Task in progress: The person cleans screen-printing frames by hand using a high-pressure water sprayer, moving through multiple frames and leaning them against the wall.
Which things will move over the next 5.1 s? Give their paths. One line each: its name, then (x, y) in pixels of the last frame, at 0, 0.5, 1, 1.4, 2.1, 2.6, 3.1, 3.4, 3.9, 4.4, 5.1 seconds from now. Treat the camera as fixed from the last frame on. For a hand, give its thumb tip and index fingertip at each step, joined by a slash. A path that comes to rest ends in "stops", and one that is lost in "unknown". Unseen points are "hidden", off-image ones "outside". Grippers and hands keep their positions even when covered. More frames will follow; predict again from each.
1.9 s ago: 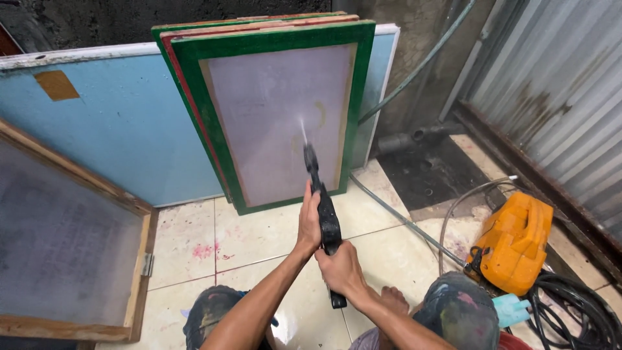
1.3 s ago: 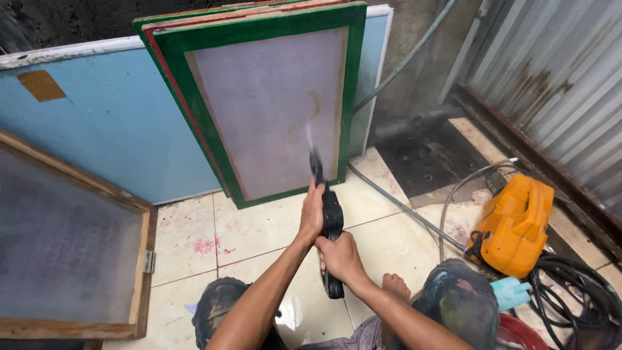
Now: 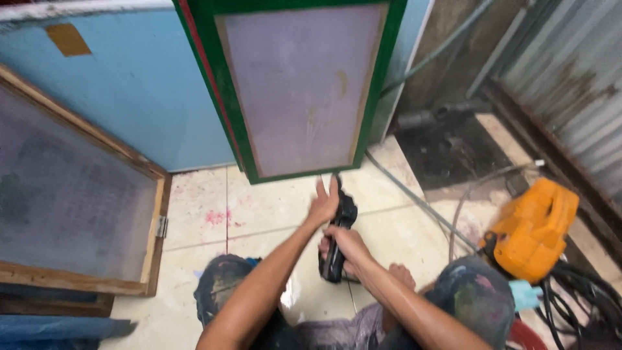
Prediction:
black pressure washer spray gun: (342, 222) (366, 229) (366, 239) (382, 221) (413, 220) (409, 210) (396, 210) (395, 205) (399, 210) (397, 214) (394, 222)
wooden printing screen with one green-painted face and yellowish stains: (299, 89) (299, 89) (303, 85) (315, 100) (306, 162) (340, 169) (333, 163) (333, 164) (349, 174) (348, 168) (292, 102)
right hand: (322, 233)/(322, 238) (342, 249)/(345, 244) (352, 262)/(353, 257) (358, 240)/(354, 237) (404, 210)/(405, 210) (393, 199)/(395, 203) (392, 194)/(391, 200) (384, 197)/(382, 206) (387, 200)/(383, 212) (364, 193)/(366, 191) (366, 239)/(375, 235)

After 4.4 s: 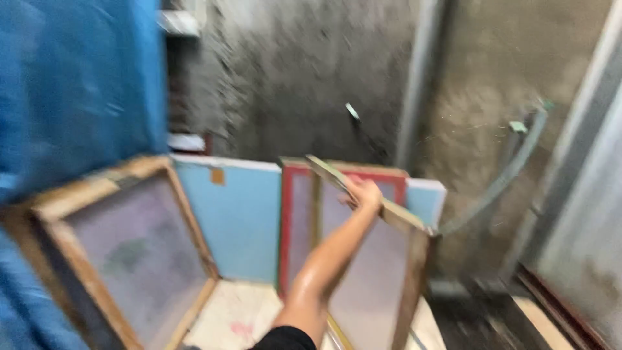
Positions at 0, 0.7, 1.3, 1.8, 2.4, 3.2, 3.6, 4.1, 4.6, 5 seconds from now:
black pressure washer spray gun: outside outside outside outside outside (322, 329) (313, 294) (310, 314) (324, 289) (338, 305)
wooden printing screen with one green-painted face and yellowish stains: (364, 277) (338, 232) (341, 217) (344, 218) (341, 218) (332, 225) stops
left hand: (363, 179)/(364, 173) (344, 178)/(342, 173) (353, 179)/(339, 165) (344, 175)/(351, 171) (347, 188)/(343, 166) (319, 297)/(323, 315) (304, 263)/(312, 281) (303, 286)/(310, 299) (309, 252)/(323, 274) (339, 276)/(336, 290)
right hand: (390, 332)/(392, 331) outside outside outside outside outside (308, 334)/(309, 333) outside/(305, 347) (313, 330)/(314, 328) (328, 345)/(329, 342)

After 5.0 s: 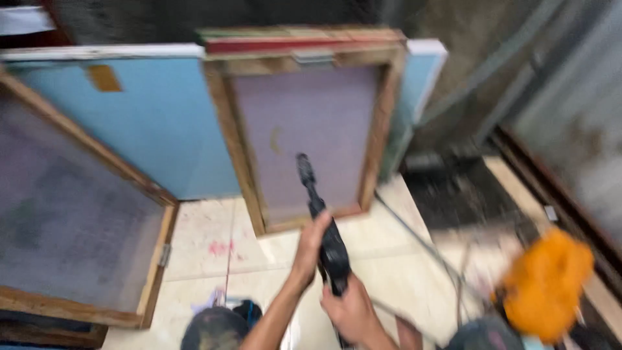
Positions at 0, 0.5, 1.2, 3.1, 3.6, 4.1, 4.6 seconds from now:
black pressure washer spray gun: (331, 246) (339, 268) (327, 264) (310, 220) (333, 182) (330, 200) (328, 192)
left hand: (328, 215)/(327, 231) (333, 234)/(333, 252) (322, 233)/(327, 237) (304, 183)/(313, 199) (332, 145)/(338, 156) (331, 166)/(333, 154) (324, 165)/(330, 173)
right hand: (326, 289)/(326, 283) (329, 314)/(328, 316) (334, 324)/(337, 300) (344, 335)/(356, 328) (312, 230)/(329, 218) (314, 231)/(317, 235) (312, 230)/(316, 229)

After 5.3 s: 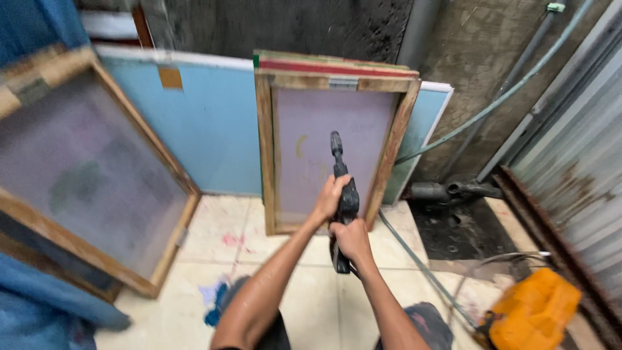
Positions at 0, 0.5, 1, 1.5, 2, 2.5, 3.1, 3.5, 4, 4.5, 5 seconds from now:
black pressure washer spray gun: (348, 199) (342, 200) (343, 194) (344, 202) (358, 197) (332, 213) (332, 209) (357, 198) (357, 191) (359, 200) (361, 200)
left hand: (351, 174)/(349, 181) (342, 175)/(344, 183) (344, 171)/(346, 177) (349, 175)/(345, 182) (369, 179)/(356, 170) (330, 177)/(334, 189) (329, 174)/(338, 182) (359, 188)/(340, 154) (357, 176)/(359, 166) (359, 181)/(358, 166) (360, 183)/(363, 170)
right hand: (333, 229)/(335, 238) (332, 227)/(334, 234) (331, 234)/(334, 229) (333, 238)/(335, 231) (344, 236)/(341, 226) (327, 258)/(324, 249) (325, 249)/(329, 242) (344, 230)/(343, 230) (345, 225)/(346, 233) (347, 225)/(349, 236) (350, 227)/(352, 238)

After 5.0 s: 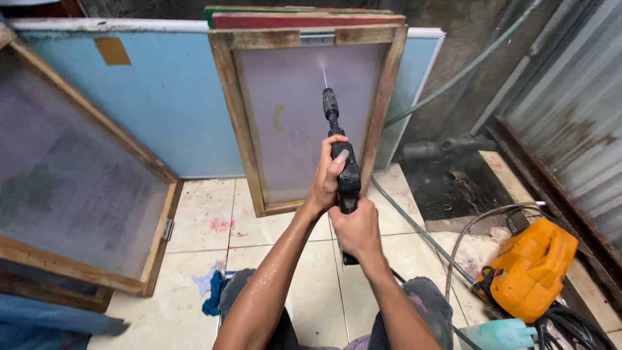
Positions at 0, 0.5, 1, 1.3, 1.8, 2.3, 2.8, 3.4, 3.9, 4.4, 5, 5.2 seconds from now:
black pressure washer spray gun: (347, 175) (345, 171) (345, 170) (345, 171) (345, 171) (344, 171) (326, 199) (309, 197) (314, 201) (312, 205) (316, 200) (316, 206)
left hand: (344, 157)/(346, 141) (339, 156)/(342, 139) (338, 155)/(342, 137) (339, 154)/(341, 137) (338, 156)/(343, 139) (337, 155)/(342, 138) (318, 172)/(316, 172) (301, 177)/(305, 168) (307, 181)/(311, 175) (302, 181)/(307, 177) (305, 177)/(312, 175) (307, 179)/(315, 178)
right hand: (337, 206)/(341, 218) (335, 208)/(340, 214) (335, 208)/(339, 212) (336, 208)/(340, 213) (333, 209)/(338, 213) (332, 209)/(337, 215) (321, 229)/(323, 239) (307, 229)/(311, 236) (312, 232)/(314, 240) (310, 239)/(313, 244) stops

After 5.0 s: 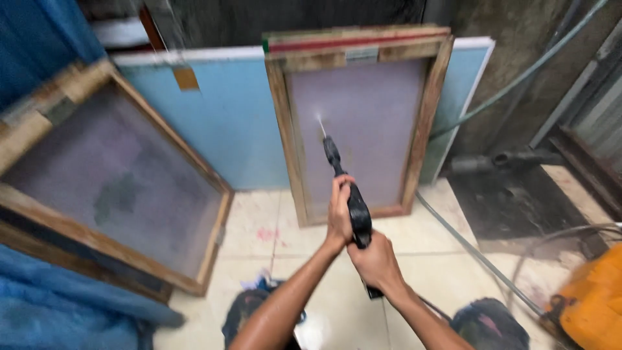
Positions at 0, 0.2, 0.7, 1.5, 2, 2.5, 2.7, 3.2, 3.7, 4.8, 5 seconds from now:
black pressure washer spray gun: (357, 209) (357, 214) (357, 214) (355, 224) (369, 239) (378, 227) (381, 224) (383, 232) (382, 230) (378, 241) (375, 239)
left hand: (346, 187)/(353, 184) (348, 188)/(356, 188) (348, 191)/(355, 186) (345, 199)/(352, 196) (364, 217)/(369, 213) (365, 200)/(379, 207) (374, 197)/(381, 198) (372, 208)/(380, 207) (372, 203)/(380, 203) (367, 215)/(375, 215) (364, 214)/(371, 213)
right hand: (354, 247)/(360, 252) (355, 248)/(356, 251) (356, 248)/(356, 253) (354, 252)/(355, 260) (367, 271)/(366, 275) (373, 259)/(375, 264) (376, 250)/(377, 261) (378, 262)/(379, 271) (377, 260)/(378, 269) (376, 268)/(378, 276) (372, 265)/(375, 273)

